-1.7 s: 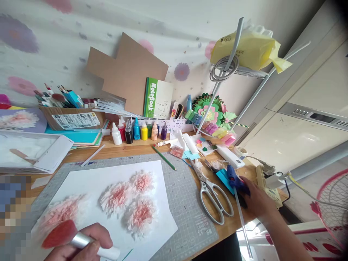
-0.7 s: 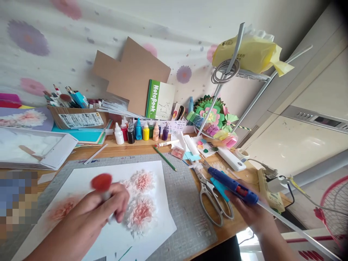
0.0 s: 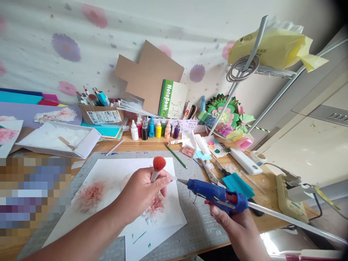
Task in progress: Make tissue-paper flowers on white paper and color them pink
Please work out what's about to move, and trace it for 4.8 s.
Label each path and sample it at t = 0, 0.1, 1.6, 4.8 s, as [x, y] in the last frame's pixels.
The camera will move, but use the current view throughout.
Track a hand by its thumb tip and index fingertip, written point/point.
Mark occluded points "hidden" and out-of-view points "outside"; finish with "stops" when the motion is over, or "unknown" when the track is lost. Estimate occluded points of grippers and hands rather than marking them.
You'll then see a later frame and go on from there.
blue hot glue gun: [216, 195] [210, 196] [195, 194] [160, 203]
white makeup brush with red bristles: [156, 173] [152, 173] [143, 175] [107, 195]
small white tissue petal: [170, 178] [167, 177] [161, 182] [122, 191]
left hand: [172, 177]/[167, 188] [167, 177]/[163, 188] [164, 183]/[162, 185] [128, 193]/[119, 202]
right hand: [211, 203]/[209, 200] [204, 205]/[203, 202] [194, 203]/[193, 216] [155, 213]/[156, 233]

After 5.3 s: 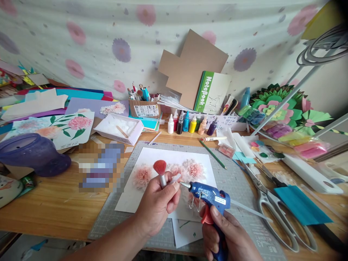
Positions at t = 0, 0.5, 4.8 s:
blue hot glue gun: [211, 197] [209, 197] [308, 200]
right hand: [211, 204]/[208, 223] [209, 208]/[205, 224] outside

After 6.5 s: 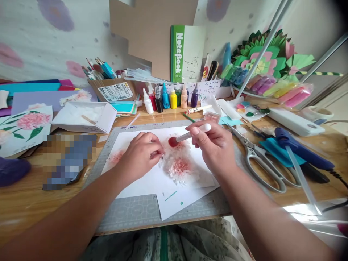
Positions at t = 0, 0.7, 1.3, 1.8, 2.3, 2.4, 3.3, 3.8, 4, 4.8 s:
white makeup brush with red bristles: [189, 135] [182, 143] [224, 133] [221, 151] stops
thin blue paintbrush: hidden hidden hidden [232, 123] [232, 123] [232, 123] [241, 137] [229, 98] [188, 118] [153, 108]
small white tissue petal: [162, 156] [158, 156] [153, 156] [160, 154] [158, 154] [158, 153] [158, 154] [158, 154] [159, 155] hidden
left hand: [160, 152]/[162, 156] [159, 151]/[158, 154] [154, 155]/[157, 157] [157, 155]/[161, 156] [156, 152]/[162, 153] [156, 152]/[162, 153] [155, 152]/[161, 154] [155, 154]/[160, 155] [156, 155]/[161, 156] [105, 126]/[113, 127]
right hand: [190, 129]/[188, 136] [175, 142]/[174, 146] [216, 132]/[215, 133] [241, 171]/[222, 162] [259, 154]/[248, 152] [259, 151]/[250, 153] [254, 145]/[243, 144] [228, 135]/[216, 122] [203, 117]/[194, 112] [185, 114]/[176, 122]

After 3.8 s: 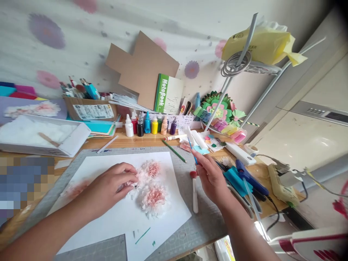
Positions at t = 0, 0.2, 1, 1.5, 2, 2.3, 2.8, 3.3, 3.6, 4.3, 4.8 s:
thin blue paintbrush: [194, 154] [166, 166] [144, 155] [148, 153] [157, 167] [158, 167] [159, 166] [153, 175] [148, 177] [127, 186] [131, 185]
small white tissue petal: hidden hidden hidden [40, 134] [115, 185] [135, 190] [139, 186] [136, 188] [135, 186] hidden hidden
left hand: [131, 185]/[136, 186] [132, 186]/[137, 187] [80, 153]/[87, 154] [52, 137]/[49, 140] [114, 177]/[112, 178] [136, 184]/[131, 189] [136, 183]/[133, 188] [136, 184]/[135, 189] [134, 175]/[131, 183] [126, 176]/[132, 176] [125, 177]/[132, 176]
right hand: [198, 167]/[189, 155] [179, 154]/[173, 150] [166, 148]/[157, 154] [165, 148]/[159, 153] [155, 159]/[159, 166] [150, 166]/[152, 173] [151, 166]/[153, 174] [147, 171]/[149, 179] [141, 175]/[143, 184] [136, 185]/[141, 188] [134, 183]/[140, 190]

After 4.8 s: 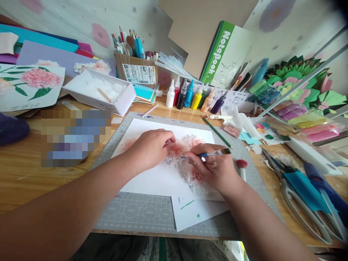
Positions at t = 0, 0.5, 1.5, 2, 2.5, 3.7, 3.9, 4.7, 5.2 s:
white makeup brush with red bristles: [243, 170] [243, 170] [243, 170] [243, 170] [244, 167] [215, 142] [207, 145] [213, 146] [203, 148]
thin blue paintbrush: [206, 154] [214, 150] [272, 142] [249, 151] hidden [262, 173] stops
left hand: [169, 144]/[174, 144] [170, 144]/[174, 145] [166, 161]/[182, 157] [164, 169]/[176, 160] [157, 196]/[170, 187] [170, 180]/[182, 167] [172, 180]/[183, 164] [159, 174]/[170, 169] [131, 198]/[138, 196]
right hand: [187, 153]/[190, 161] [191, 151]/[192, 159] [267, 128]/[256, 149] [259, 157]/[258, 148] [243, 167]/[233, 159] [196, 144]/[195, 149] [194, 146]/[193, 152] [194, 149]/[193, 157] [194, 148]/[191, 155]

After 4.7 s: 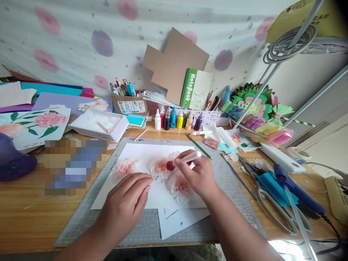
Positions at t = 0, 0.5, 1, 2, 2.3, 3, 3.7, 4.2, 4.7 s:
white makeup brush with red bristles: [184, 159] [174, 162] [186, 164] [221, 197] [214, 178] [212, 175] [224, 176] [220, 173] [202, 163]
white paper sheet with pink tissue flowers: [151, 175] [151, 175] [151, 175] [155, 176] [154, 178] [155, 183] [136, 166] [169, 177] [168, 181]
left hand: [146, 188]/[154, 182] [123, 209]/[128, 207] [93, 210]/[96, 206] [114, 176]/[120, 161] [117, 159]/[123, 153] [130, 151]/[133, 145] [93, 123]/[90, 130] [127, 209]/[127, 208] [130, 202]/[111, 218]
right hand: [171, 164]/[172, 170] [169, 162]/[169, 169] [170, 161]/[170, 166] [209, 205]/[209, 192] [206, 185]/[203, 178] [204, 182]/[202, 175] [210, 178]/[211, 171] [205, 172]/[209, 172] [197, 168]/[196, 166]

